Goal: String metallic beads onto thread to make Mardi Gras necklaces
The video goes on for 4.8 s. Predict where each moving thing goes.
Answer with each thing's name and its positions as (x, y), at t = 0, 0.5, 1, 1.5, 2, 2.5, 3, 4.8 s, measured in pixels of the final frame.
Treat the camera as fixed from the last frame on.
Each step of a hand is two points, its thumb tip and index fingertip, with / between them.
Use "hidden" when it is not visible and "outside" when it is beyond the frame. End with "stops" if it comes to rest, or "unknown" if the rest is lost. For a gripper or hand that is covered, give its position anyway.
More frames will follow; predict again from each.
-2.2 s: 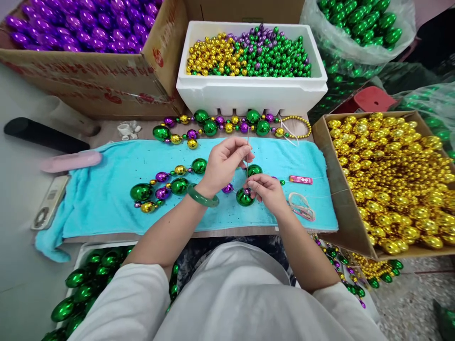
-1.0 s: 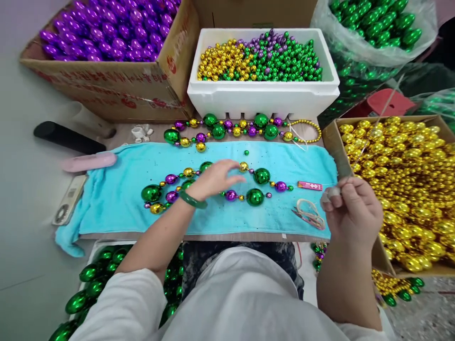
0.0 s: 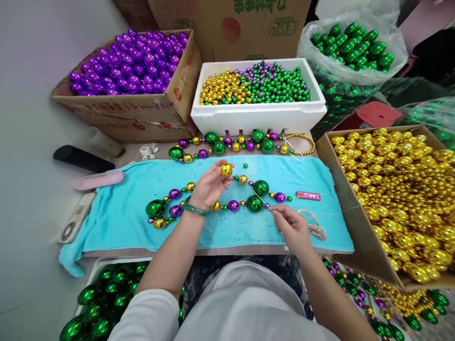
long beading needle: (259, 197) (252, 197) (258, 198) (275, 179) (275, 185) (264, 190) (265, 192) (280, 185)
large gold bead: (226, 170) (223, 173) (236, 177) (281, 193) (279, 196) (271, 200) (270, 201) (272, 213)
small green bead: (245, 166) (245, 166) (245, 166) (245, 166) (247, 156) (241, 162) (241, 162) hidden
left hand: (223, 169)/(227, 163) (225, 178)/(224, 163) (245, 186)/(235, 170) (247, 165)/(248, 165) (248, 155)/(249, 156) (240, 160)/(239, 161) (241, 162)/(239, 162) (285, 231)/(287, 212)
right hand: (273, 212)/(269, 212) (273, 217)/(270, 218) (275, 211)/(272, 213) (288, 200)/(285, 204) (288, 204)/(283, 205) (281, 209)/(276, 211) (280, 210)/(276, 212) (291, 208)/(288, 209)

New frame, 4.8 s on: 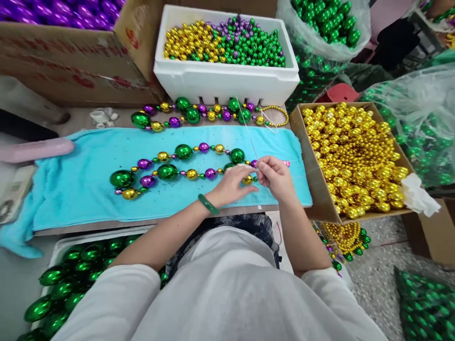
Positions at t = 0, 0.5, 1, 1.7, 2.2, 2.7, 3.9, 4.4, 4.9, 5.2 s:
large-bead necklace with open ends: (186, 167) (194, 168) (181, 165) (161, 163) (147, 164) (142, 162) (168, 161) stops
long beading needle: (248, 133) hidden hidden (319, 105) (425, 104) (445, 88) (246, 168) hidden hidden hidden
large gold bead: (247, 179) hidden hidden (157, 169) stops
strand of small gold beads: hidden hidden hidden hidden hidden hidden hidden (339, 177) (276, 183) (293, 177)
left hand: (257, 188)/(259, 172) (193, 187)/(193, 170) (135, 180)/(136, 168) (142, 170)/(147, 159) (214, 182)/(215, 184) (162, 180)/(165, 186) (245, 189)/(246, 187) unknown

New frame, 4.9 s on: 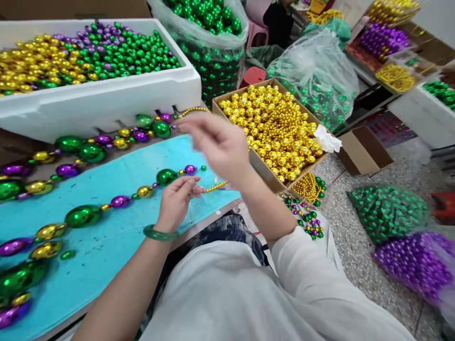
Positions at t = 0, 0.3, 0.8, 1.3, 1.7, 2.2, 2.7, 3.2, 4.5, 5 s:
strand of small gold beads: (216, 187) (225, 175) (226, 173) (234, 161) (232, 164) (233, 164) (231, 167) (237, 163) (230, 166) (229, 162)
small thread snips: (227, 184) (227, 184) (246, 192) (219, 176) (245, 167) (242, 185) (242, 181) (238, 189) (246, 173) (246, 173)
left hand: (196, 180)/(202, 181) (190, 177)/(192, 177) (185, 170)/(188, 172) (213, 183)/(216, 190) (222, 182)/(219, 187) (220, 174)/(218, 177) (213, 172)/(211, 175) (232, 188)/(234, 190) (202, 176)/(206, 177) (200, 171)/(203, 172)

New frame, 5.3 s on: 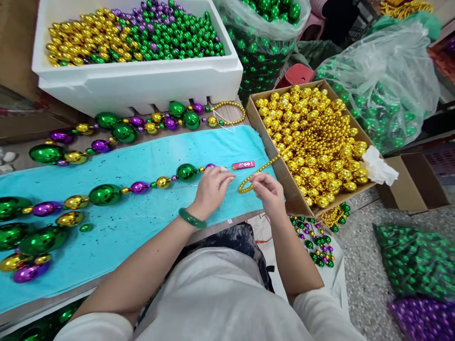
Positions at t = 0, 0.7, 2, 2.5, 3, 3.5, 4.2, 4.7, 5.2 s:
strand of small gold beads: (256, 172) (257, 173) (252, 168) (258, 164) stops
left hand: (233, 176)/(236, 178) (241, 171)/(242, 173) (214, 176)/(214, 177) (229, 181)/(230, 183) (229, 168)/(229, 170) (236, 178)/(236, 180) (231, 175)/(232, 178) (226, 172)/(230, 176) (230, 175)/(233, 180)
right hand: (252, 182)/(253, 186) (267, 177)/(267, 180) (216, 185)/(217, 187) (229, 171)/(231, 175) (236, 173)/(232, 176) (235, 174)/(233, 177) (232, 173)/(232, 171) (230, 172)/(230, 174) (237, 172)/(232, 168)

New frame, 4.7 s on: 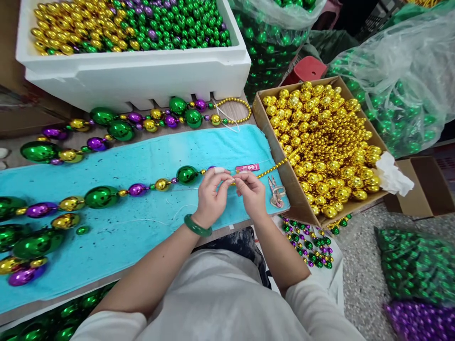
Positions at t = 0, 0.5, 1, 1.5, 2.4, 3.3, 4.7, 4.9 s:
strand of small gold beads: (264, 173) (267, 173) (268, 173) (266, 174) (269, 173) (254, 180) (191, 206) (202, 202)
left hand: (230, 179)/(234, 183) (234, 182)/(236, 187) (236, 184)/(237, 188) (231, 181)/(234, 183) (231, 180)/(233, 184) (214, 192)/(211, 191) (78, 231)/(64, 228) (117, 234)/(113, 231)
right hand: (234, 179)/(233, 180) (241, 179)/(236, 174) (239, 179)/(239, 182) (235, 179)/(235, 184) (240, 180)/(236, 181) (304, 159)/(295, 153) (259, 182)/(257, 183) (256, 183)/(257, 186)

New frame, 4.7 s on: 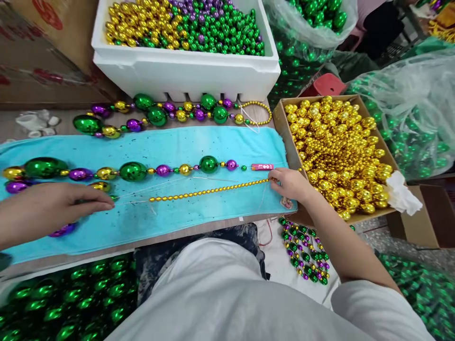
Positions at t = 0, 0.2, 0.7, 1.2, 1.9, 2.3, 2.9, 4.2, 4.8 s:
large-bead necklace with open ends: (107, 176) (107, 176) (107, 176) (107, 176) (107, 176) (107, 176) (107, 176) (107, 176) (97, 182)
strand of small gold beads: (210, 191) (217, 191) (210, 193) (203, 194) (209, 192) (206, 194) (202, 194) (235, 186) (242, 174)
left hand: (114, 196)/(103, 191) (139, 207)/(136, 204) (261, 179)/(266, 174) (261, 188)/(258, 192) (261, 191)/(264, 193) (258, 190)/(259, 193) (252, 187)/(254, 191) (171, 183)/(174, 184) (162, 179)/(167, 180)
right hand: (272, 181)/(270, 182) (269, 182)/(269, 184) (271, 180)/(267, 182) (295, 168)/(291, 171) (263, 187)/(255, 182) (269, 184)/(272, 186) (268, 179)/(262, 172) (293, 178)/(294, 179) (316, 168)/(321, 167)

